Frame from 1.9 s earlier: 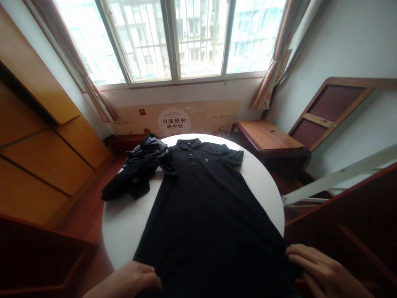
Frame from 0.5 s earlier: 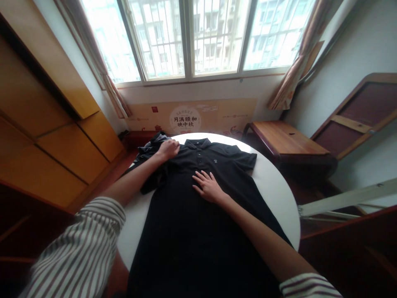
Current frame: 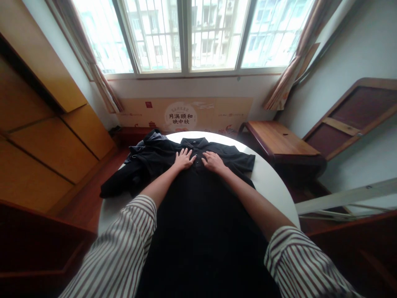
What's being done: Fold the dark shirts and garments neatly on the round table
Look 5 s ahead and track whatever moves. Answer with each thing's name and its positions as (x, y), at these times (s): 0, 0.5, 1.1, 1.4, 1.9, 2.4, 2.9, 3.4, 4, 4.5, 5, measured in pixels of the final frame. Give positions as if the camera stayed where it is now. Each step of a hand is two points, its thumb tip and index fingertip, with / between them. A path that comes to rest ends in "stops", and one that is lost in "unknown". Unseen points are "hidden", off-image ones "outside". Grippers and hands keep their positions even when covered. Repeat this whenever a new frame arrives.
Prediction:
black polo shirt: (202, 207) (201, 204) (208, 207) (208, 207) (209, 206) (208, 205) (198, 206) (197, 207) (198, 202) (201, 198) (208, 200)
left hand: (196, 157)/(191, 151) (196, 153)/(192, 148) (195, 153)/(192, 148) (195, 153)/(192, 148) (195, 153)/(191, 148) (192, 153)/(191, 150) (149, 151)/(140, 153) (174, 156)/(175, 152) (177, 151)/(174, 149) (168, 138)/(166, 139) (172, 210)/(174, 209)
right hand: (202, 160)/(202, 155) (201, 155)/(202, 150) (242, 163)/(248, 164) (248, 159)/(250, 155) (237, 152)/(237, 147) (210, 168)/(215, 159) (210, 168)/(215, 159) unknown

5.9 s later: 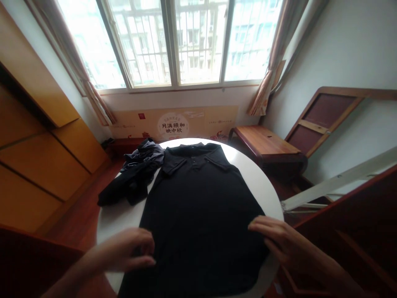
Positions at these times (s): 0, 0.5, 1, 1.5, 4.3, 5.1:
black polo shirt: (202, 203) (200, 197) (200, 199) (202, 197) (214, 200) (228, 194)
left hand: (152, 255)/(151, 252) (180, 142)/(182, 144) unknown
right hand: (263, 233)/(245, 229) (202, 144)/(201, 145) (200, 148)/(201, 146) (201, 151)/(200, 144) unknown

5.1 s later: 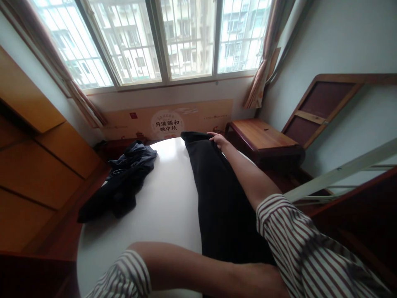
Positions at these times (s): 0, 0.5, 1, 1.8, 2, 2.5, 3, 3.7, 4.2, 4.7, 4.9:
black polo shirt: (223, 199) (228, 203) (225, 202) (228, 207) (226, 205) (229, 204) (226, 200) (221, 205) (218, 209) (217, 213) (216, 214)
left hand: outside (213, 167)/(216, 167) (229, 153)/(219, 150) (197, 152)/(191, 153) (196, 156)/(192, 160) (198, 168)/(198, 163) outside/(219, 277) (183, 288)/(202, 286) (183, 281)/(185, 284) outside outside
right hand: (206, 141)/(207, 135) (230, 175)/(232, 170) (247, 229)/(248, 225) (287, 262)/(285, 269) (283, 261)/(274, 261) (289, 272)/(276, 267) (285, 276)/(275, 268) outside/(267, 265) outside/(269, 294) outside/(263, 295) outside/(262, 292)

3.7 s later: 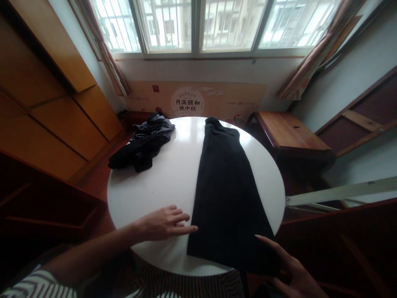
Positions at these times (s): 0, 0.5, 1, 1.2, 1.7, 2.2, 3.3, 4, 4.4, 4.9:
black polo shirt: (227, 182) (224, 185) (222, 187) (221, 187) (216, 195) (216, 200) (217, 173) (216, 169) stops
left hand: (183, 229)/(198, 231) (184, 226)/(184, 228) (177, 241)/(180, 244) (178, 237)/(186, 238) (167, 260)/(180, 263) (172, 184)/(178, 180) (210, 141)/(213, 138) (207, 150)/(203, 139) (209, 158)/(203, 151) (202, 159)/(196, 147)
right hand: (269, 273)/(256, 237) (270, 277)/(251, 255) (268, 278)/(246, 253) (267, 271)/(246, 251) (272, 292)/(250, 277) unknown

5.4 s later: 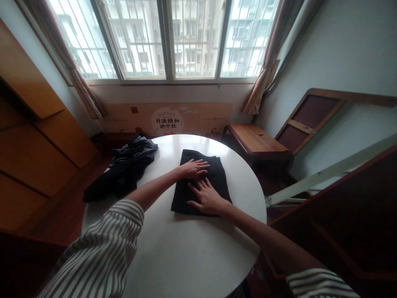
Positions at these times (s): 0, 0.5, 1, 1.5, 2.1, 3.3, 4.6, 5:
left hand: (205, 173)/(210, 167) (212, 162)/(214, 156) (215, 161)/(218, 163) (218, 162)/(221, 162) (188, 151)/(188, 151) (207, 211)/(209, 200) (223, 221)/(225, 219) (229, 220)/(233, 213)
right hand: (188, 200)/(188, 184) (183, 235)/(182, 205) (218, 181)/(222, 188) (222, 181)/(224, 189) (224, 181)/(227, 189) (218, 155)/(218, 155) (218, 155)/(216, 155) (216, 157)/(217, 155)

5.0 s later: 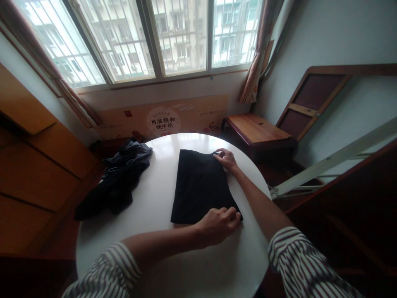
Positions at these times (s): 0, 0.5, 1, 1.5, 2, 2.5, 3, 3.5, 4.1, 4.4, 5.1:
black polo shirt: (202, 185) (202, 186) (202, 184) (203, 184) (206, 185) (203, 186) (203, 189) (195, 203) (193, 194) stops
left hand: (234, 225)/(238, 217) (236, 224)/(235, 223) (239, 215)/(225, 217) (240, 218)/(233, 220) (188, 185)/(187, 183) (188, 176)/(184, 180) (182, 179)/(180, 172) (164, 188)/(161, 174) (177, 187)/(179, 178) (185, 205)/(187, 188) (183, 188)/(181, 177)
right hand: (214, 156)/(215, 153) (216, 154)/(214, 151) (216, 155)/(215, 152) (215, 154)/(214, 151) (214, 156)/(218, 156) (211, 180)/(216, 179) (218, 177)/(229, 166) (214, 175)/(220, 163) (208, 167)/(209, 162) (203, 189)/(209, 165) (186, 192)/(187, 178)

